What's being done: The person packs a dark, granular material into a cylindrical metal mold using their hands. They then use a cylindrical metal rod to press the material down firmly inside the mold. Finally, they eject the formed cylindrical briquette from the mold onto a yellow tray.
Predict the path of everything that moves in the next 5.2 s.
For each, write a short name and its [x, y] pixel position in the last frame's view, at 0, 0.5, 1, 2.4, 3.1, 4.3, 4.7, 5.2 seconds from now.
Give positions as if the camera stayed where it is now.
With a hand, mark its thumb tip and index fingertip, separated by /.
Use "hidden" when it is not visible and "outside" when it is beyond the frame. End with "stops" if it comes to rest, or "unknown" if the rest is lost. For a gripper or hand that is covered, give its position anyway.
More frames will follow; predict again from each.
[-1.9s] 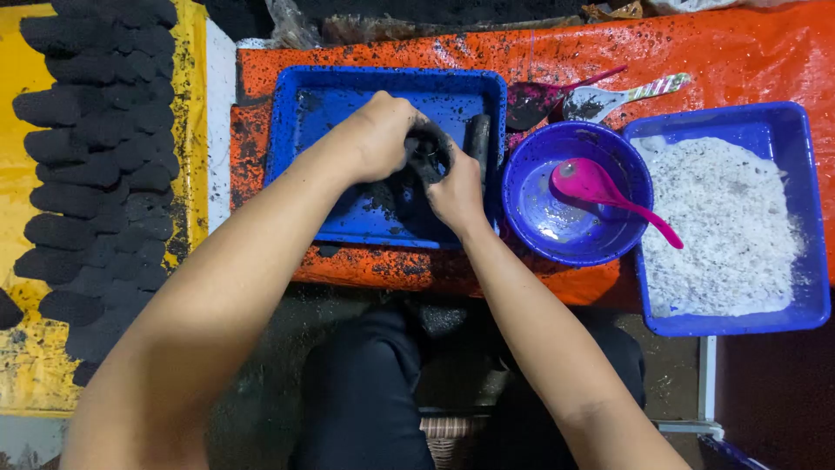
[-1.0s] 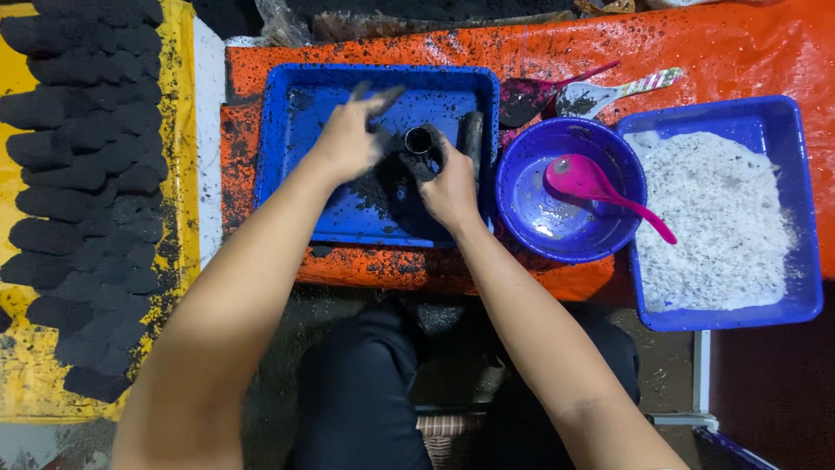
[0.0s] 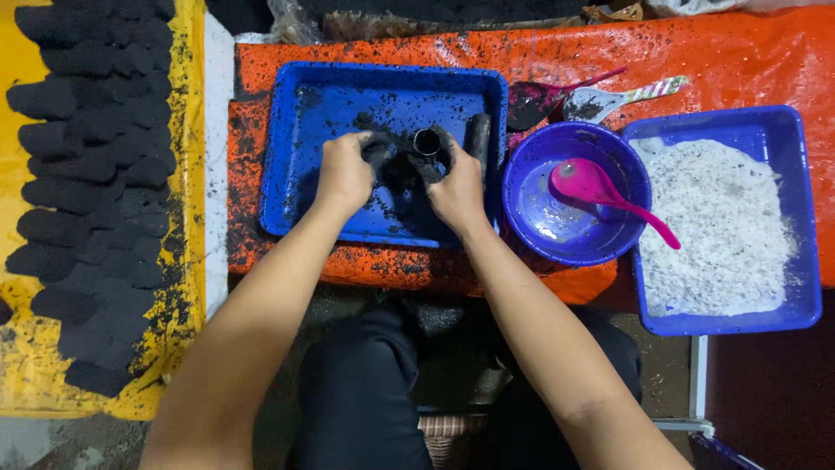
left hand: [379, 155]/[386, 143] [423, 142]/[433, 136] [419, 133]/[437, 131] [372, 149]/[381, 142] [409, 128]/[427, 133] [396, 201]/[365, 136] [393, 189]/[414, 138] [401, 198]/[404, 157]

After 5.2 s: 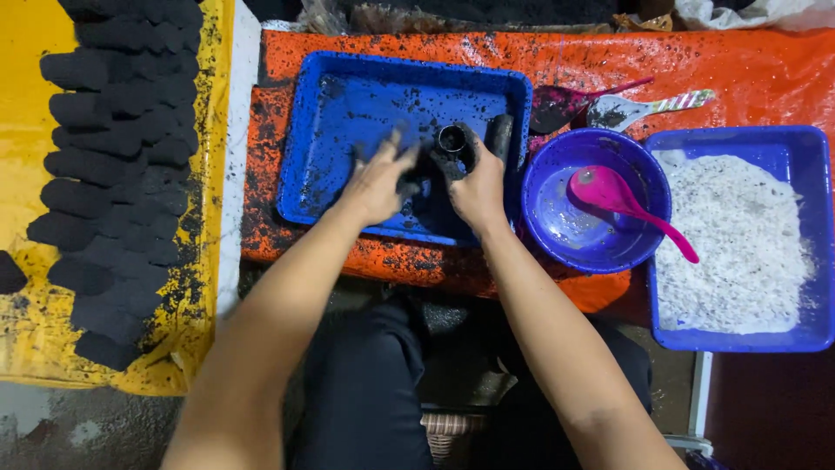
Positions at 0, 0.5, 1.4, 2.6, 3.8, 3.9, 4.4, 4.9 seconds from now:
left hand: [418, 194]/[424, 153] [414, 192]/[395, 130] [381, 180]/[394, 187] [431, 128]/[449, 132] [427, 190]/[376, 154] [429, 202]/[380, 164] [426, 183]/[440, 134] [400, 171]/[413, 164]

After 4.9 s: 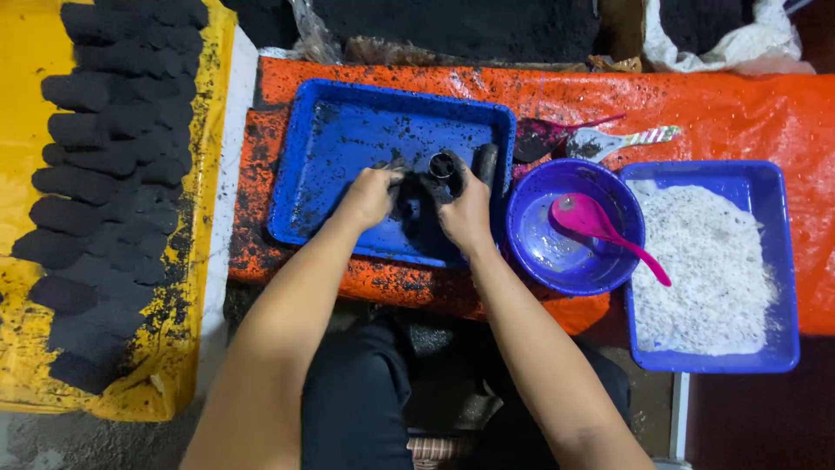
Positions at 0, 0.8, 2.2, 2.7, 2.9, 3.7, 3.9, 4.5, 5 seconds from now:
left hand: [391, 192]/[403, 185] [387, 205]/[405, 185] [430, 148]/[449, 153] [435, 155]/[456, 159] [446, 153]/[459, 148] [403, 200]/[393, 151] [418, 228]/[413, 148] [393, 192]/[405, 181] [368, 203]/[389, 201]

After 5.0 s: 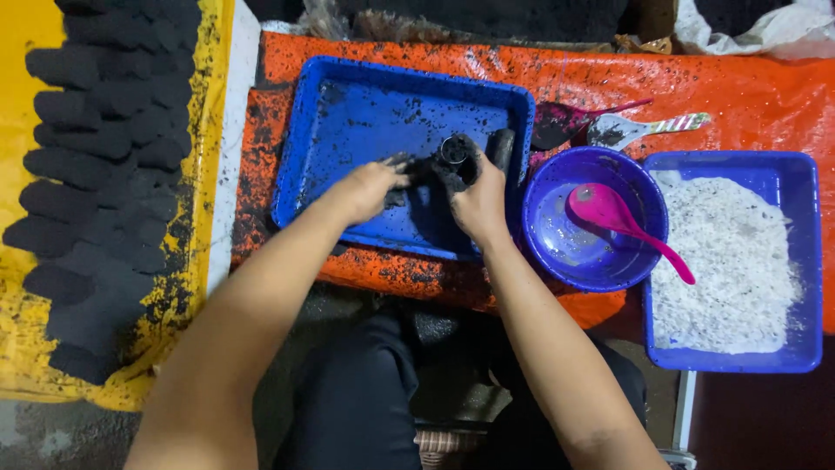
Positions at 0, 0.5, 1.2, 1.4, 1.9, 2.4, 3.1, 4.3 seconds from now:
left hand: [376, 194]/[398, 192] [382, 187]/[401, 182] [449, 123]/[468, 126] [445, 126]/[469, 133] [442, 145]/[468, 147] [470, 120]/[484, 103] [444, 157]/[451, 146] [395, 183]/[412, 180]

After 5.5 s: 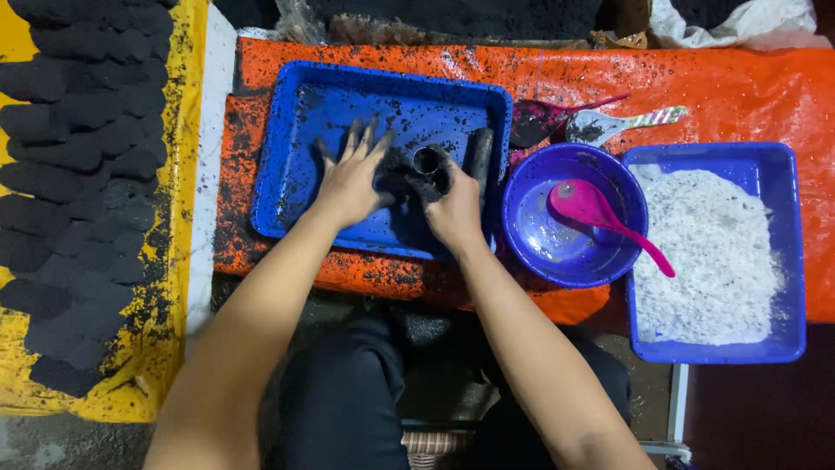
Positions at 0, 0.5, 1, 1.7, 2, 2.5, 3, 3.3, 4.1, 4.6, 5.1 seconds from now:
cylindrical metal mold: [428, 166] [390, 184] [357, 183] [344, 181] [340, 178] [331, 181] [332, 179] [332, 180] [339, 180] [345, 176] [347, 174]
left hand: [395, 198]/[395, 129] [388, 204]/[391, 180] [366, 199]/[356, 177] [348, 196]/[340, 178] [346, 195]/[338, 172] [347, 190]/[334, 163] [352, 188]/[336, 160] [349, 189]/[334, 161] [334, 197]/[343, 180] [346, 191]/[348, 182] [347, 198]/[347, 186]
right hand: [409, 175]/[423, 157] [377, 201]/[395, 169] [409, 187]/[440, 148] [365, 128]/[365, 108] [364, 178]/[346, 153] [356, 173]/[349, 154] [379, 184]/[370, 181] [398, 164]/[386, 142] [350, 164]/[338, 169] [344, 177]/[340, 166] [342, 169]/[336, 164]

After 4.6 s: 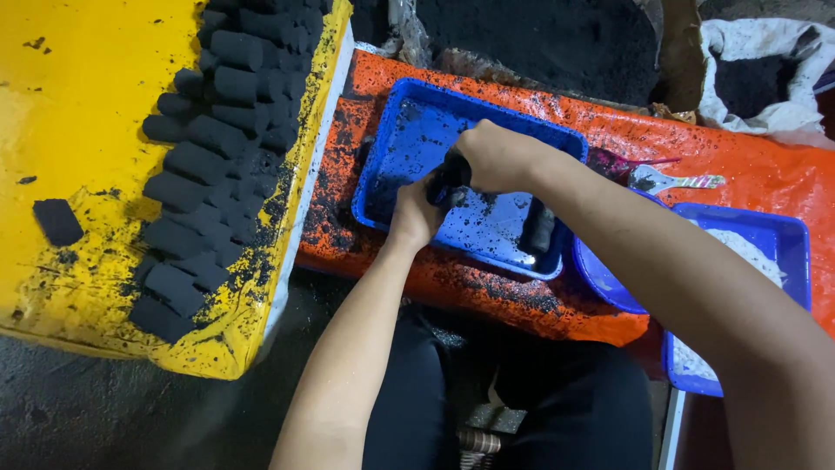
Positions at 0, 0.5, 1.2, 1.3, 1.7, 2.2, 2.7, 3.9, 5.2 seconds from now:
left hand: [448, 194]/[449, 187] [445, 200]/[446, 190] [456, 192]/[455, 177] [464, 195]/[458, 176] [466, 193]/[457, 178] [464, 193]/[456, 172] [469, 192]/[458, 174] [467, 192]/[460, 174] [450, 199]/[450, 179]
right hand: [475, 179]/[469, 169] [474, 172]/[466, 167] [505, 201]/[501, 194] [504, 233]/[501, 236] [482, 195]/[467, 183] [474, 176]/[477, 126] [474, 213]/[458, 194] [473, 212]/[472, 198] [481, 159]/[457, 157]

